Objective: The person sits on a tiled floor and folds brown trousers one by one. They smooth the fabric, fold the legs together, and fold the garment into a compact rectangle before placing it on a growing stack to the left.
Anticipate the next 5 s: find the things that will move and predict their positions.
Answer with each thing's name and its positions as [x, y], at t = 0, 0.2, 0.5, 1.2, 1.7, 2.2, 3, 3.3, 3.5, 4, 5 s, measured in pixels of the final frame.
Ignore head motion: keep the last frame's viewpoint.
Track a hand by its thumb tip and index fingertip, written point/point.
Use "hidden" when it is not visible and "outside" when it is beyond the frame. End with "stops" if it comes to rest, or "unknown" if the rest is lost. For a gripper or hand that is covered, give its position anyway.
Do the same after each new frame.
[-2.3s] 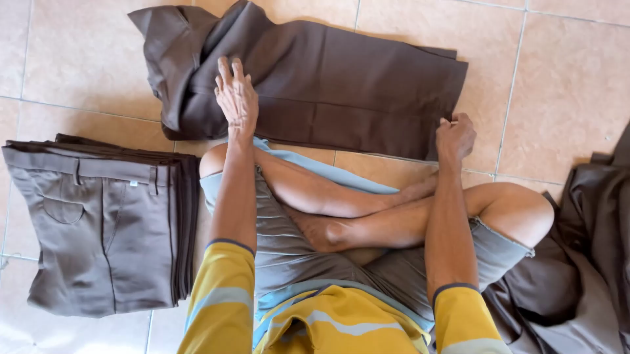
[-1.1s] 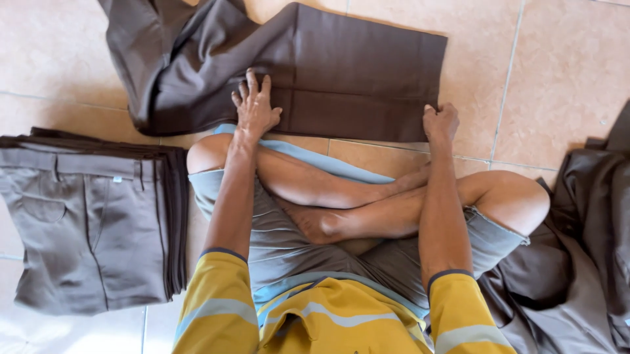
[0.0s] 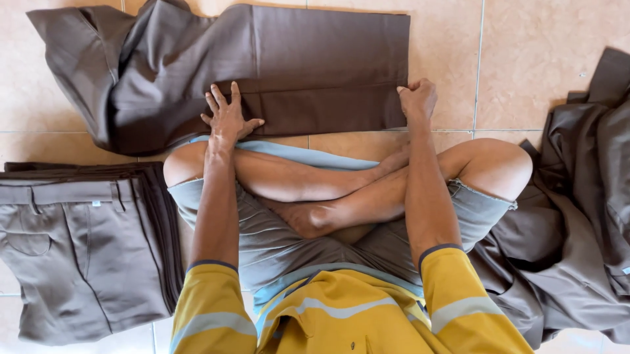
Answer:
brown trousers: [236, 74] [235, 73] [239, 81] [227, 86] [234, 75] [254, 64] [229, 74] [237, 72] [281, 61] [287, 62] [297, 66]
left hand: [263, 124]/[234, 84] [263, 121]/[232, 83] [263, 121]/[230, 80] [302, 148]/[304, 115] [303, 143]/[304, 114] [319, 145]/[327, 125] [326, 144]/[335, 126] [324, 143]/[336, 126] [322, 144]/[331, 122] [324, 148]/[330, 123] [290, 114]/[284, 103]
right hand: [400, 89]/[409, 89] [400, 87]/[408, 89] [405, 82]/[409, 92] [359, 76]/[362, 65] [387, 66]/[395, 68] [377, 84]/[400, 69] [362, 65]/[370, 54] [374, 70]/[380, 72] [443, 65]/[466, 54] [355, 93]/[361, 82] [418, 58]/[455, 40]

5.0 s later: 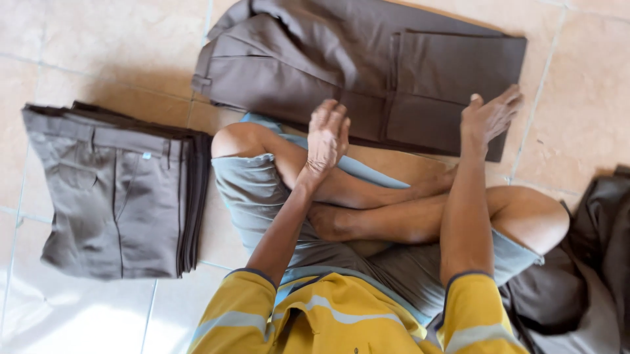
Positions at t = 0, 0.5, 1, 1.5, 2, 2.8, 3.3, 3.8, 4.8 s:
brown trousers: [359, 77] [355, 75] [367, 61] [344, 65] [350, 64] [357, 68] [363, 65] [357, 64] [331, 54]
left hand: [346, 119]/[344, 107] [233, 83]/[248, 93] outside [227, 84]/[191, 96] [297, 94]/[252, 80] [306, 93]/[283, 69] [373, 102]/[368, 107] [369, 106]/[365, 99] [369, 127]/[380, 128]
right hand: [477, 95]/[519, 87] [373, 119]/[409, 92] [374, 119]/[410, 94] [380, 121]/[410, 93] [378, 120]/[408, 94] [440, 106]/[439, 97] [488, 114]/[508, 120] [487, 114]/[499, 120] [385, 59]/[396, 58]

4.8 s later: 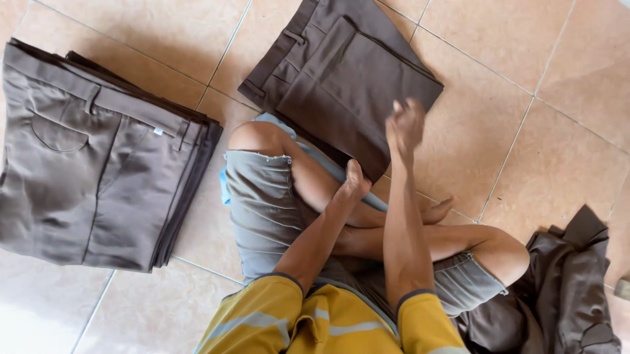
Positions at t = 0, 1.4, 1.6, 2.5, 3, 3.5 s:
brown trousers: [345, 84] [370, 96] [368, 93] [366, 93] [370, 91] [374, 90]
left hand: [360, 156]/[368, 159] [305, 92]/[298, 88] [306, 91]/[298, 87] [313, 90]/[308, 71] stops
right hand: [399, 103]/[406, 103] [414, 156]/[420, 164] [402, 155]/[416, 164] [383, 136]/[422, 135] [360, 125]/[379, 105] [371, 101]/[393, 84]

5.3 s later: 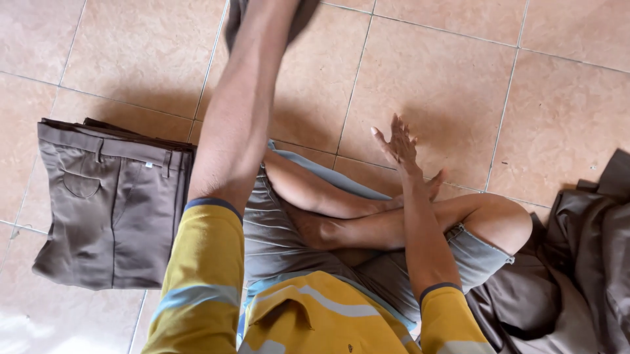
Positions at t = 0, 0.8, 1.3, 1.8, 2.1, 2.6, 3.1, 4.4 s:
brown trousers: hidden [342, 96] [348, 87] [348, 87] [352, 86] [378, 96] [373, 92] [357, 89]
right hand: [371, 129]/[395, 115] [350, 146]/[355, 157] [386, 130]/[403, 134] [388, 129]/[397, 135] [397, 138]/[405, 141] [428, 137]/[450, 125] [360, 158]/[366, 132] [359, 170]/[357, 166]

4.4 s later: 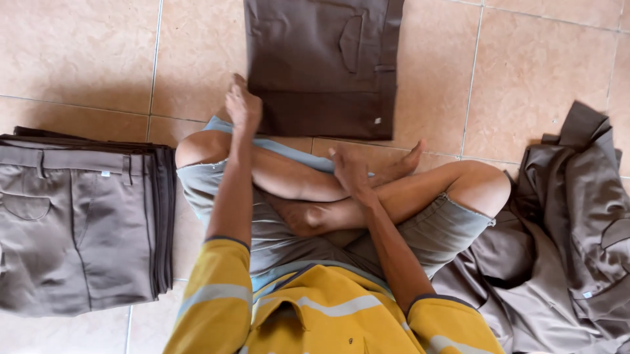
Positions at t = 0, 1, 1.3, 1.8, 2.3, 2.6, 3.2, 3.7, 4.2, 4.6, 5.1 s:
brown trousers: [323, 64] [312, 80] [311, 79] [311, 78] [312, 79] [307, 79] outside outside outside [9, 250] [61, 238]
left hand: [246, 98]/[233, 76] [255, 83]/[236, 73] [255, 81]/[236, 73] [254, 79]/[231, 73] [256, 79]/[238, 74] [254, 85]/[248, 84] [12, 220]/[6, 221] [1, 341]/[12, 353] [71, 300]/[69, 314] [96, 293]/[70, 326] [194, 198]/[150, 193]
right hand: [335, 151]/[332, 146] [375, 101]/[380, 116] [371, 99]/[382, 109] [367, 95]/[380, 106] [365, 92]/[384, 97] [367, 91]/[374, 88] [187, 75]/[203, 80] [1, 153]/[39, 138] [67, 154]/[85, 148] [73, 146]/[88, 127] [256, 106]/[260, 76]

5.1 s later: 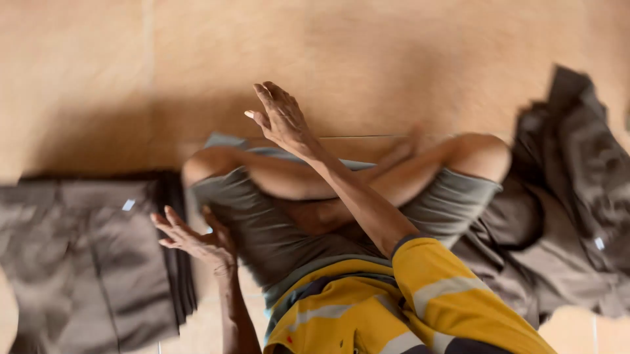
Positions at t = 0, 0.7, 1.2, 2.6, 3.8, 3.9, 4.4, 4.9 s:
brown trousers: [586, 177] [586, 177] [587, 210] [474, 118] [374, 48] [378, 42] [346, 68] [347, 81]
left hand: [208, 210]/[166, 209] [573, 135]/[592, 83] [615, 247]/outside [503, 128]/[501, 99] [333, 92]/[309, 101] [317, 86]/[297, 92] [320, 86]/[284, 93] [337, 88]/[358, 72]
right hand: [254, 114]/[254, 85] outside [584, 230]/outside [534, 141]/[544, 131] [408, 68]/[422, 52] [375, 58]/[392, 37] [340, 109]/[368, 89] [320, 144]/[315, 125]

